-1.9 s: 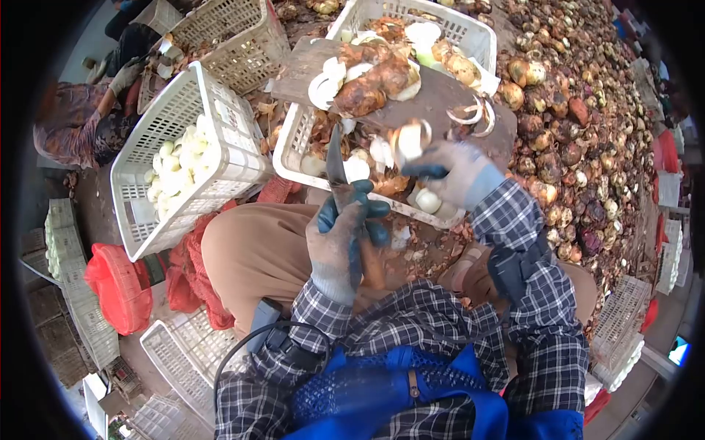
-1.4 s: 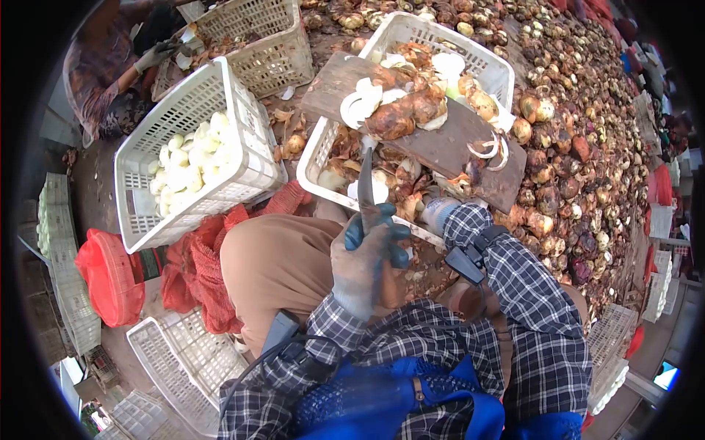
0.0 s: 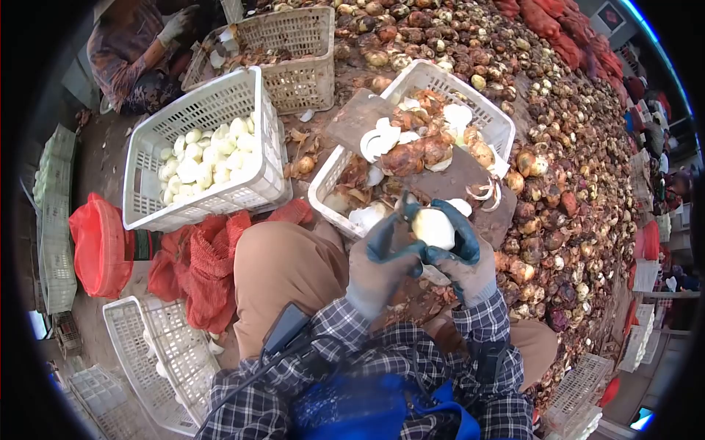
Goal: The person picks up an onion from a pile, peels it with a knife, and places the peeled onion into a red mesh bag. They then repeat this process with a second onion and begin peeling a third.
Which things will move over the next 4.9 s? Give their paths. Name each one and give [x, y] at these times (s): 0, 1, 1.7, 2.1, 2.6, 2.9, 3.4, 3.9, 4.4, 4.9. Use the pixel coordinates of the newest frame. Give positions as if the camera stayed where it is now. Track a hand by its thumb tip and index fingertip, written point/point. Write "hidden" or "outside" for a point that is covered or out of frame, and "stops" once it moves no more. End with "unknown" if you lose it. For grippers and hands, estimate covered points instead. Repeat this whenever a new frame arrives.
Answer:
knife with wooden handle: [404, 209] [444, 250] [432, 228] [408, 224] [382, 221] [369, 219] [383, 169] [395, 127] [420, 125] [429, 130]
small peeled white onion: [433, 228] [458, 237] [466, 254] [382, 230] hidden hidden hidden hidden hidden hidden
heap of onion peels: [408, 148] [408, 148] [408, 148] [408, 148] [408, 148] [408, 148] [408, 148] [419, 134] [427, 118] [427, 118]
left hand: [417, 254]/[410, 216] [417, 277]/[426, 238] [418, 254]/[419, 230] [420, 253]/[419, 247] [407, 260]/[404, 255] [376, 242]/[377, 241] [476, 228]/[470, 219] [417, 158]/[391, 131] [424, 134]/[423, 127] [434, 141]/[434, 135]
right hand: [428, 258]/[442, 211] [457, 264]/[458, 226] [478, 262]/[455, 228] [391, 224]/[378, 189] [157, 262]/[166, 197] [547, 256]/[540, 239] [568, 280]/[563, 264] [448, 188]/[466, 169] [550, 180]/[556, 173] [518, 293]/[523, 297]

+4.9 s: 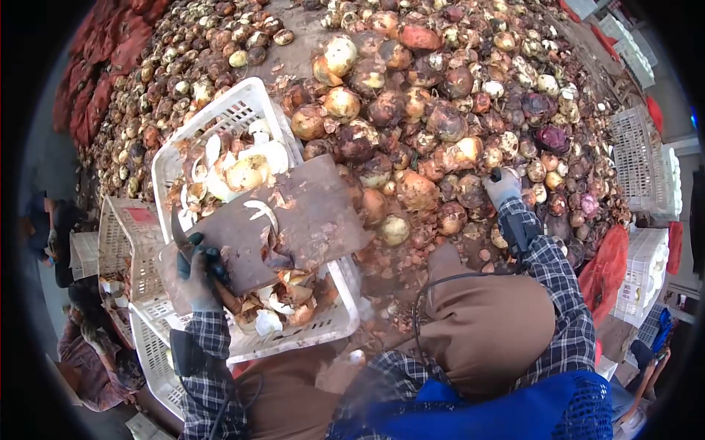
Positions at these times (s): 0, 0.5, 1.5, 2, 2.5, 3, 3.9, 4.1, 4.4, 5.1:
knife with wooden handle: [186, 247] [186, 246] [186, 259] [226, 279] [247, 257] [218, 297] [248, 290] [249, 283] [252, 278] hidden
large oblong onion: [463, 153] [453, 158] [249, 248] [249, 295] [254, 250] [260, 258] [245, 267] [246, 265] [245, 261] [256, 258]
left hand: [199, 247]/[198, 235] [199, 249]/[197, 235] [235, 269]/[197, 237] [260, 294]/[248, 288] [268, 268]/[238, 251] [225, 302]/[195, 288] [272, 318]/[256, 305] [276, 313]/[259, 301] [277, 311]/[263, 300] [285, 304]/[273, 292]
right hand: [482, 178]/[494, 170] [450, 159]/[468, 148] [237, 218]/[250, 208] [242, 282]/[231, 255] [246, 229]/[248, 207] [250, 234]/[248, 212] [230, 244]/[231, 231] [232, 243]/[232, 229] [229, 246]/[234, 227] [233, 224]/[233, 214]

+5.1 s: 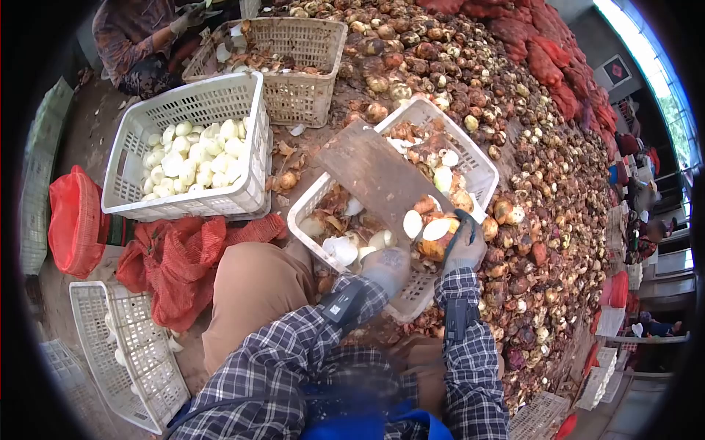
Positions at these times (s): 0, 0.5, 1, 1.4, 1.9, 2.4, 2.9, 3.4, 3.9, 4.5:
knife with wooden handle: hidden hidden [439, 234] [447, 247] [448, 251] [439, 253] [446, 242] [443, 233] [428, 237] hidden
large oblong onion: [438, 238] [448, 243] [458, 249] [462, 253] [459, 250] [454, 249] [456, 242] [459, 232] [464, 231] [444, 264]
onion end slice: [413, 224] [403, 215] [393, 211] stops
left hand: [402, 267]/[397, 251] [404, 252]/[390, 240] [439, 261]/[429, 252] [442, 277]/[433, 263] [444, 278]/[431, 269] [439, 282]/[424, 269] [436, 278]/[426, 264] [432, 268]/[423, 247] [427, 252]/[427, 260] [426, 256]/[420, 258]
right hand: [465, 221]/[460, 213] [454, 243]/[472, 239] [480, 238]/[477, 227] [482, 246]/[477, 232] [475, 250]/[475, 237] [465, 248]/[471, 231] [470, 226]/[470, 223] [474, 205]/[476, 209] [475, 214]/[474, 206] [462, 258]/[468, 244]

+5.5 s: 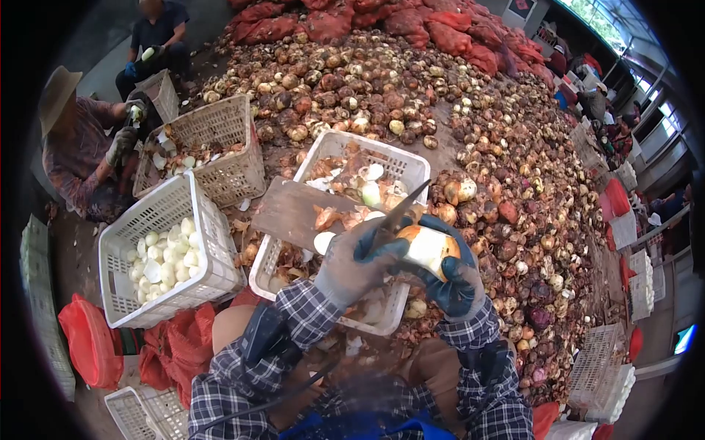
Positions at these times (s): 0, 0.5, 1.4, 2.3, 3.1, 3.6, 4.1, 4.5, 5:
knife with wooden handle: [394, 218] [403, 236] [418, 265] hidden hidden [356, 213] [354, 224] [360, 217] [341, 211]
large oblong onion: [428, 250] [446, 242] [449, 240] [450, 243] [425, 245] [406, 248] [409, 247] [417, 258] [401, 245]
left hand: [397, 249]/[390, 229] [399, 298]/[403, 264] [384, 290]/[392, 250] [382, 277]/[382, 249] [390, 267]/[381, 253] [368, 235]/[371, 235] [372, 240]/[367, 224] [373, 232]/[369, 236] [365, 238]/[369, 236]
right hand: [457, 261]/[427, 221] [443, 274]/[462, 205] [475, 245]/[460, 217] [428, 261]/[469, 213] [444, 247]/[433, 225] [409, 267]/[414, 225] [409, 261]/[427, 228] [450, 262]/[412, 231] [412, 255]/[404, 227]

